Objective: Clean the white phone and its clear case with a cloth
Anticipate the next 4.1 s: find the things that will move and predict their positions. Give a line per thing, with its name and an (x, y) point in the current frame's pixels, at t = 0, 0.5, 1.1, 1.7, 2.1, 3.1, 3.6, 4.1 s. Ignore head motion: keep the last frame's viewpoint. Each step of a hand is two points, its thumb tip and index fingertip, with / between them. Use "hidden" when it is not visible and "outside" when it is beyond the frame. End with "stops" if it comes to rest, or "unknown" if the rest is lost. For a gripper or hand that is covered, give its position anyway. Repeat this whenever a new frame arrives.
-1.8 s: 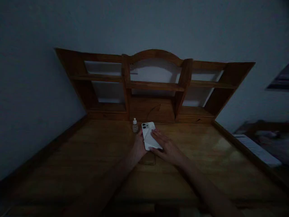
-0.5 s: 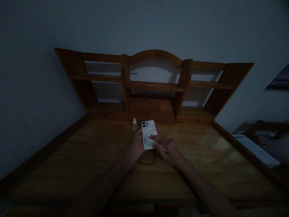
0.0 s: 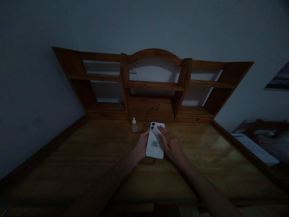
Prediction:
small white cleaning cloth: (160, 134) (155, 136) (157, 144) (155, 135) (157, 134) (151, 147) (151, 141) (155, 134)
right hand: (160, 137)/(156, 127) (157, 141)/(152, 132) (155, 146)/(148, 140) (158, 140)/(152, 131) (160, 137)/(155, 129) (153, 149)/(145, 144) (153, 150)/(146, 140) (156, 141)/(153, 130)

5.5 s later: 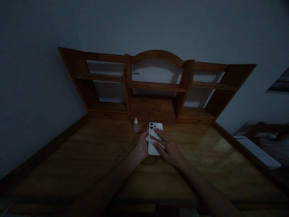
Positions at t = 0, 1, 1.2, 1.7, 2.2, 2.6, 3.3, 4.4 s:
small white cleaning cloth: (154, 137) (153, 139) (152, 141) (161, 134) (162, 134) (156, 137) (162, 134) (155, 138)
right hand: (156, 145)/(151, 136) (155, 146)/(149, 136) (155, 147)/(148, 137) (161, 138)/(157, 128) (163, 136)/(160, 127) (159, 142)/(154, 132) (162, 138)/(158, 128) (157, 143)/(152, 133)

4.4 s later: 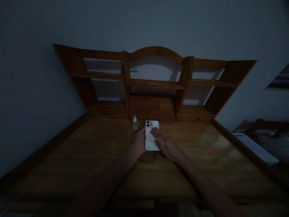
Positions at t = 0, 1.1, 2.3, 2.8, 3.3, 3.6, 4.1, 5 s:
white smartphone: (153, 135) (157, 138) (159, 144) (155, 139) (151, 134) (151, 134) (152, 135) (156, 136)
small white cleaning cloth: (154, 136) (161, 132) (156, 136) (148, 145) (154, 150) (157, 147) (161, 137) (154, 136)
left hand: (150, 127)/(157, 126) (152, 127)/(161, 130) (151, 126)/(160, 133) unknown
right hand: (156, 141)/(150, 131) (162, 134)/(158, 125) (158, 138)/(151, 131) (153, 148)/(143, 142) (158, 149)/(147, 147) (162, 146)/(152, 144) (165, 137)/(157, 133) (158, 141)/(151, 130)

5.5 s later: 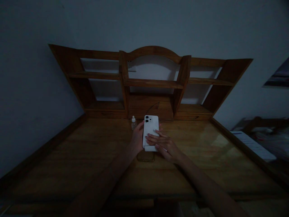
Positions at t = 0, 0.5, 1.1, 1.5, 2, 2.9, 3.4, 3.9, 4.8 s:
white smartphone: (151, 132) (153, 134) (156, 136) (154, 133) (152, 130) (153, 131) (151, 131) (154, 134) (157, 139)
small white cleaning cloth: (152, 146) (158, 133) (158, 131) (158, 129) (154, 139) (158, 131) (157, 143) (152, 136) (160, 127)
right hand: (157, 146)/(146, 142) (164, 136)/(156, 129) unknown

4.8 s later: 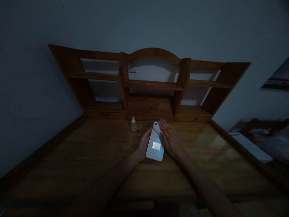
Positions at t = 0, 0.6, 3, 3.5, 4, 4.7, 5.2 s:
small white cleaning cloth: (159, 129) (157, 133) (154, 135) (160, 133) (162, 128) (161, 131) (162, 131)
right hand: (162, 134)/(159, 122) (159, 138)/(154, 127) (158, 140)/(152, 130) (163, 138)/(157, 128) (164, 134)/(160, 123) (165, 133)/(160, 123) (167, 133)/(162, 123)

